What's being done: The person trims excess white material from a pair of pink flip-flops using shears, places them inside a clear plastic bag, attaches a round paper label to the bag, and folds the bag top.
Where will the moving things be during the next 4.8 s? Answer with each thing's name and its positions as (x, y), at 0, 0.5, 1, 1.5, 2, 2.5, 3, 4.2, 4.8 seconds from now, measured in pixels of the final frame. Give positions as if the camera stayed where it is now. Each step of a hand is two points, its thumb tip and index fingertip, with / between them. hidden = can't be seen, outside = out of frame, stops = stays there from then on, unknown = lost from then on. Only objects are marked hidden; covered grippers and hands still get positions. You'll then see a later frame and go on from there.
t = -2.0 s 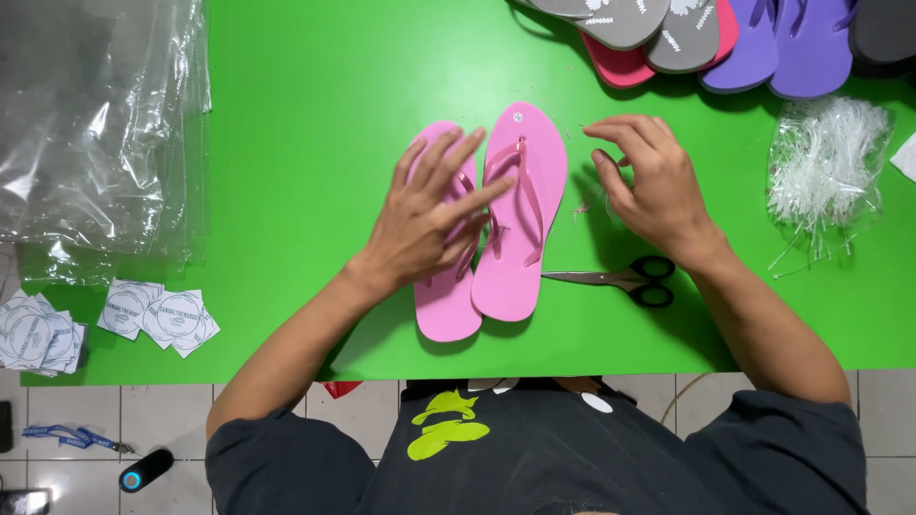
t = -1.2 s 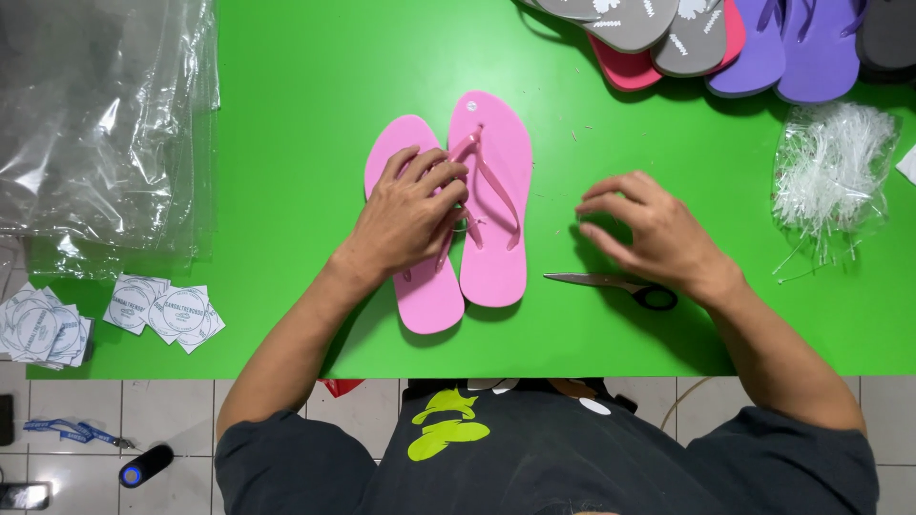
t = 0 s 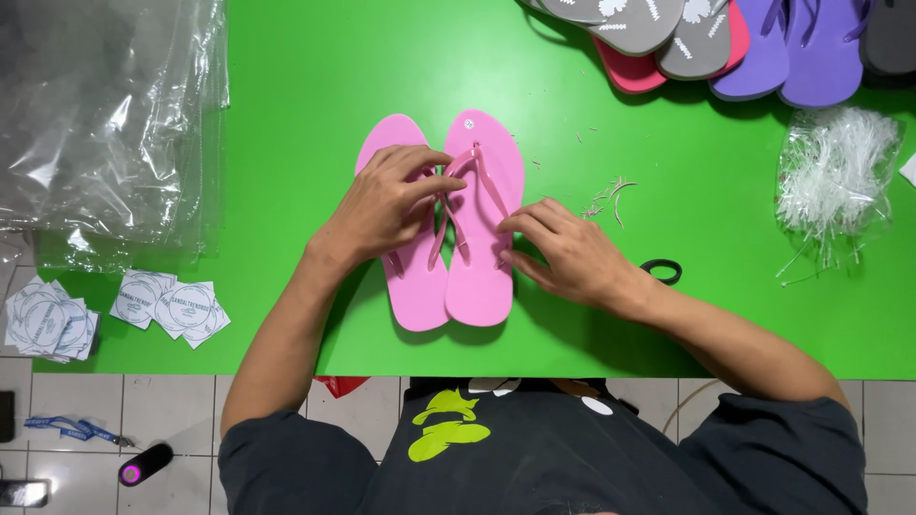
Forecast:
pair of pink flip-flops: (444, 219) (458, 224) (458, 224) (458, 224) (462, 226) (495, 285) (518, 227) (506, 225) (493, 170)
clear plastic bag: hidden (99, 118) (283, 92) (459, 67) (481, 64) (487, 65) (476, 69) (485, 79) (478, 69)
left hand: (432, 199)/(460, 185) (139, 42)/(76, 29) unknown
right hand: (502, 255)/(499, 232) (511, 270)/(506, 239) (510, 269)/(505, 236) (522, 262)/(518, 233) (434, 230)/(447, 168) (498, 271)/(464, 243) (529, 213)/(512, 181) (496, 202)/(479, 169) (494, 164)/(485, 114)

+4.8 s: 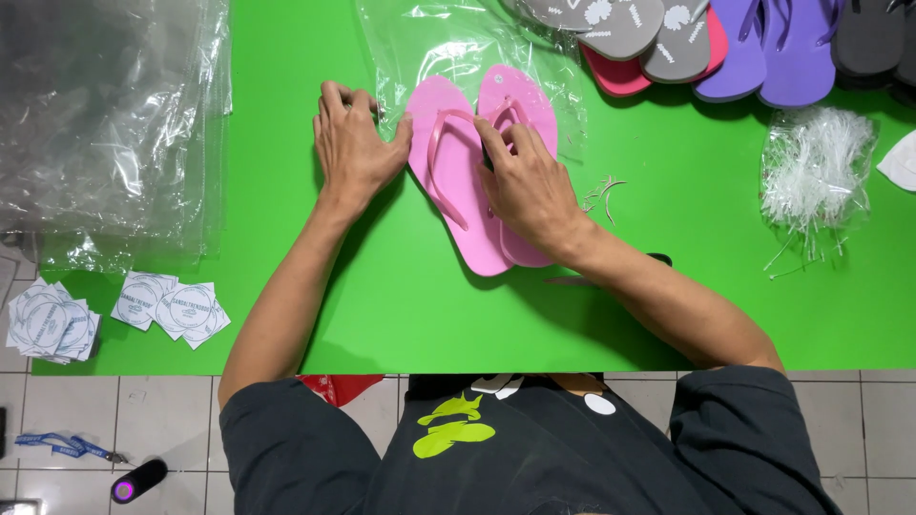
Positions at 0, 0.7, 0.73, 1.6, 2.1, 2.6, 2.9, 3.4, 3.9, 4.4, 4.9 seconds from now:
pair of pink flip-flops: (487, 169) (477, 109) (475, 109) (460, 89) (435, 97) (434, 84) (430, 82) (435, 71) (427, 70) (415, 63) (413, 51)
clear plastic bag: (471, 74) (466, 76) (463, 76) (465, 84) (444, 99) (435, 105) (436, 105) (435, 99) (431, 97) stops
left hand: (407, 117)/(374, 106) (417, 141)/(417, 107) (417, 143)/(417, 110) (460, 144)/(447, 117) (422, 152)/(348, 77) (397, 157)/(341, 112) (381, 147)/(333, 113) (358, 140)/(328, 118) (499, 254)/(491, 215) (498, 241)/(489, 193) (499, 248)/(495, 204)
right hand: (488, 163)/(478, 115) (490, 89)/(487, 51) (487, 88)/(484, 52) (467, 94)/(450, 50) (442, 79)/(428, 53) (426, 78)/(419, 51) (440, 155)/(439, 90) (479, 157)/(455, 139) (451, 166)/(440, 140) (464, 135)/(436, 115) (435, 142)/(421, 113)

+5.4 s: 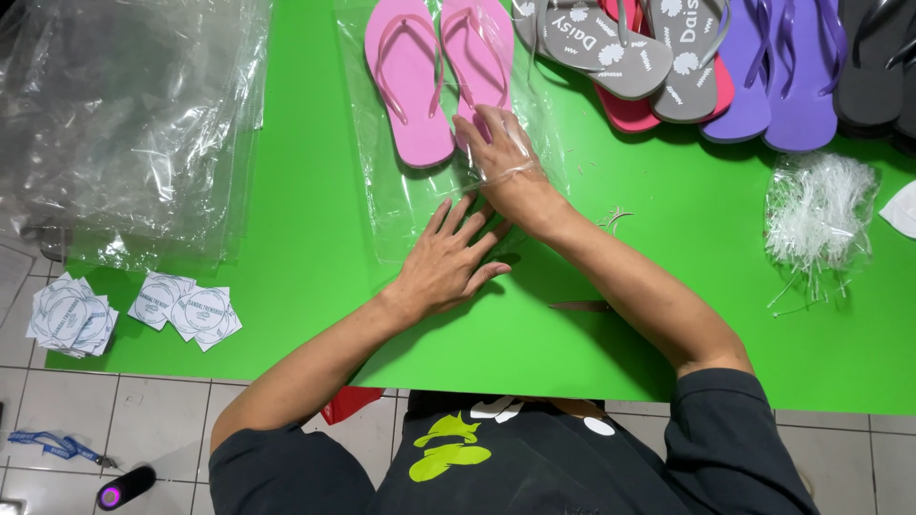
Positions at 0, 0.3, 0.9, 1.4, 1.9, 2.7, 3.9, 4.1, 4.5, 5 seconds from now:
white paper label with round logo: (205, 310) (205, 310) (212, 313) (219, 314) (278, 292) (521, 229) (472, 178) (473, 150) (477, 136) (484, 146)
left hand: (508, 267)/(507, 227) (464, 265)/(478, 244) (236, 299)/(225, 284) (224, 308)/(220, 282) (255, 286)/(235, 257) (476, 233)/(465, 181) (441, 203)/(452, 178) (432, 202)/(444, 155) (402, 195)/(427, 171) (393, 263)/(399, 218)
right hand: (474, 160)/(457, 120) (477, 213)/(465, 177) (536, 245)/(521, 232) (535, 253)/(520, 236) (525, 254)/(512, 243) (529, 224)/(530, 242) (489, 189)/(487, 191) (489, 163)/(481, 159) (491, 166)/(476, 148) (560, 249)/(547, 227)

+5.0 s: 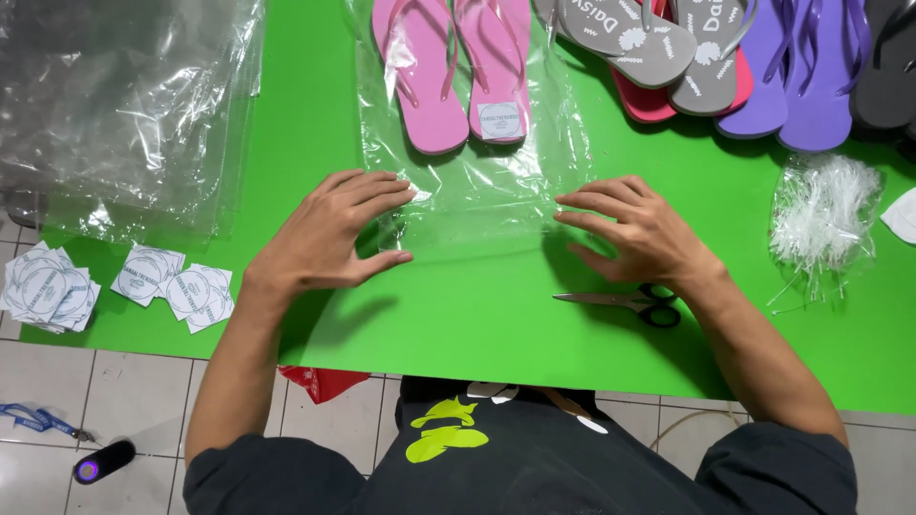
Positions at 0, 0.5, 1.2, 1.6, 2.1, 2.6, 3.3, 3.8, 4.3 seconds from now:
left hand: (399, 246)/(408, 199) (371, 212)/(380, 214) (374, 198)/(378, 180) (375, 182)/(370, 184) (378, 186)/(385, 180) (400, 185)/(443, 170) (378, 197)/(388, 187) (438, 195)/(471, 177) (405, 198)/(383, 183)
right hand: (571, 239)/(560, 216) (596, 183)/(587, 190) (578, 182)/(578, 175) (579, 168)/(582, 168) (576, 168)/(573, 158) (525, 194)/(511, 166) (547, 199)/(548, 169) (517, 211)/(509, 167) (556, 196)/(560, 170)

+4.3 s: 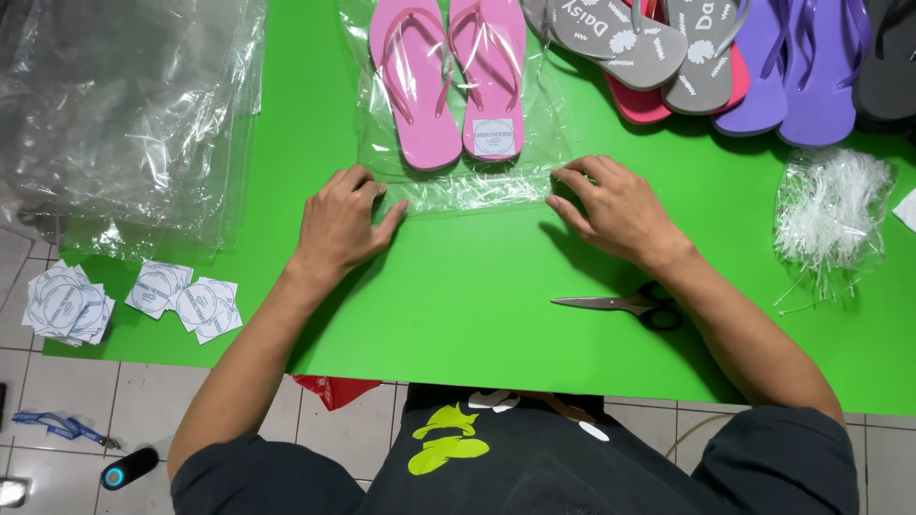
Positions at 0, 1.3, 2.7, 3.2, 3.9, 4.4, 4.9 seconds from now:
pair of pink flip-flops: (451, 76) (384, 57) (392, 73) stops
clear plastic bag: (457, 96) (381, 78) (376, 97) stops
white paper label with round logo: (494, 137) (415, 123) hidden (381, 147) stops
left hand: (401, 209)/(380, 195) (429, 119)/(422, 101) (504, 35)/outside (519, 69)/(547, 42) (536, 108)/(574, 58) (577, 137)/(613, 109) (560, 168)/(606, 160)
right hand: (549, 202)/(553, 176) (596, 192)/(598, 158) (611, 228)/(612, 203) (612, 220)/(613, 196) (640, 101)/(662, 76) (622, 78)/(661, 63) (622, 83)/(661, 61)

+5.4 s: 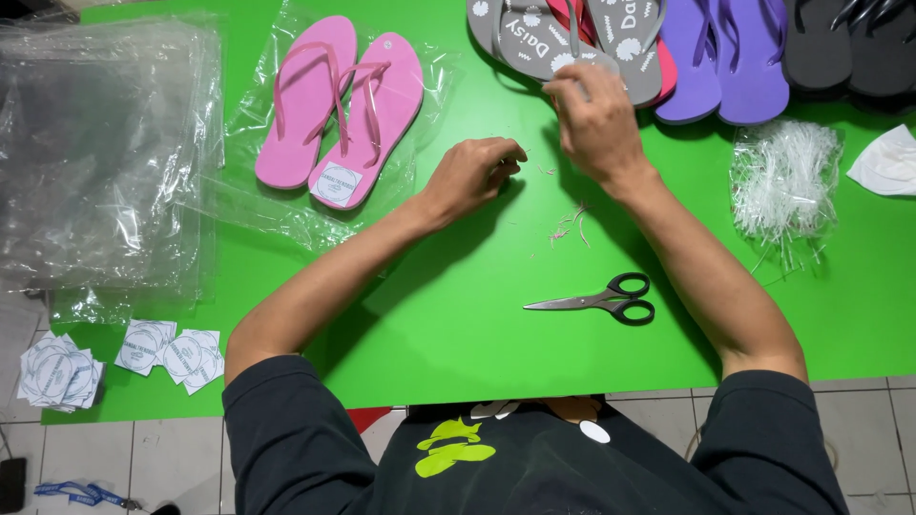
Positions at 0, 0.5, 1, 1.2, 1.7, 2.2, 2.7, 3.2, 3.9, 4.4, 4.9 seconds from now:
left hand: (508, 170)/(522, 159) (459, 211)/(470, 154) (518, 210)/(537, 147) (515, 191)/(519, 135) (492, 228)/(503, 158) (511, 246)/(532, 170) (458, 246)/(472, 193) (469, 244)/(480, 263) (457, 231)/(471, 245) (467, 236)/(482, 228) (513, 254)/(543, 206)
right hand: (556, 101)/(552, 88) (589, 171)/(554, 169) (614, 187)/(577, 179) (603, 180)/(564, 164) (589, 184)/(546, 166) (588, 193)/(551, 186) (559, 204)/(534, 215) (490, 189)/(434, 185) (531, 270)/(510, 230) (584, 241)/(574, 210) (592, 207)/(577, 198)

